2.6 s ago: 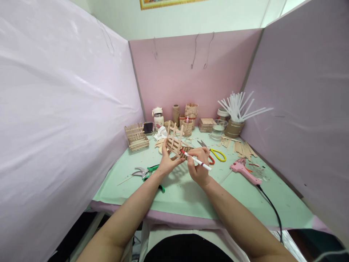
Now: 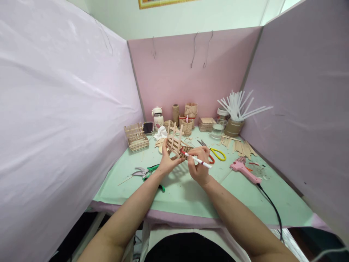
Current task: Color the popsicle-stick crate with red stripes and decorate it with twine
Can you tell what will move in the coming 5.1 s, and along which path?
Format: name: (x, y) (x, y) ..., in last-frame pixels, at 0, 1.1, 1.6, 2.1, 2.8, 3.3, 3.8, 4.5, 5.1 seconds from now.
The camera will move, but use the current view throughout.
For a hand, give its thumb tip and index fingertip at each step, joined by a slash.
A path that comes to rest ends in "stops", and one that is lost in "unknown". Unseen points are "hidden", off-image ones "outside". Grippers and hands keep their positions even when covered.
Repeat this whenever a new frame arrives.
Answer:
left hand: (185, 158)/(167, 137) (185, 157)/(167, 137) (185, 157)/(167, 137) (185, 158)/(167, 137) (185, 158)/(168, 137) (185, 158)/(168, 137) (185, 158)/(168, 137) (180, 153)/(169, 139) (178, 152)/(177, 141)
right hand: (190, 155)/(189, 156) (189, 156)/(187, 157) (188, 156)/(187, 158) (191, 154)/(190, 153) (189, 156)/(188, 156) (189, 156)/(188, 155) (190, 155)/(189, 154) (193, 154)/(191, 150) (191, 152)/(187, 144)

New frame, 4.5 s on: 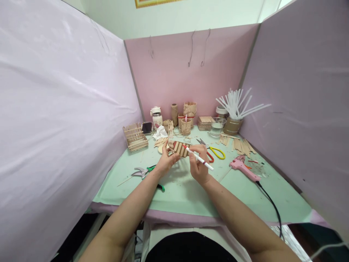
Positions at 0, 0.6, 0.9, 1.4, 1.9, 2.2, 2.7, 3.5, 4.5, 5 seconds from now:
red marker with white barrel: (199, 159) (194, 154) (194, 155) (193, 161) stops
left hand: (179, 153)/(168, 138) (176, 151)/(175, 141) (173, 148)/(175, 141) (174, 148)/(171, 139) stops
right hand: (192, 153)/(189, 150) (189, 151)/(185, 144) (189, 152)/(185, 145) (187, 157)/(182, 150) (184, 156)/(179, 150) (184, 157)/(179, 152) (184, 158)/(179, 157) (185, 157)/(180, 155) (185, 155)/(180, 151) (185, 155)/(181, 151)

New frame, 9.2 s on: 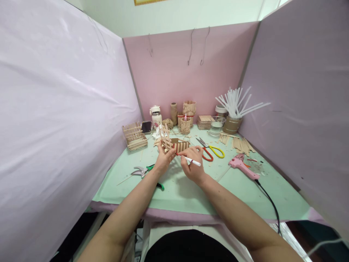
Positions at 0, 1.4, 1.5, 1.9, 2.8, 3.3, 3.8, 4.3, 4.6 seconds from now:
right hand: (183, 155)/(179, 156) (182, 157)/(178, 157) (182, 157)/(179, 158) (184, 155)/(180, 154) (185, 154)/(181, 152) (186, 153)/(182, 150) stops

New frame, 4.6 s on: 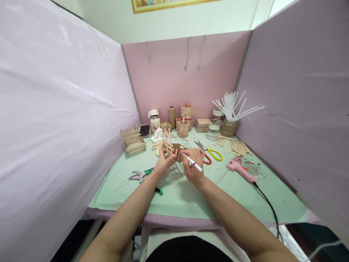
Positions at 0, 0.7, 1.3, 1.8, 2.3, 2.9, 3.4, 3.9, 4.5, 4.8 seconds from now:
red marker with white barrel: (191, 162) (192, 163) (190, 163) (189, 163) (193, 171) (191, 169) (190, 165) stops
left hand: (176, 154)/(166, 141) (176, 153)/(166, 141) (175, 152)/(168, 142) (175, 152)/(169, 142) (169, 151)/(171, 144) (170, 153)/(171, 143) (173, 154)/(169, 141) stops
right hand: (185, 156)/(181, 154) (185, 157)/(181, 156) (183, 158)/(179, 159) (182, 159)/(179, 160) (185, 165)/(181, 164) (182, 162)/(180, 160) (183, 159)/(181, 158) stops

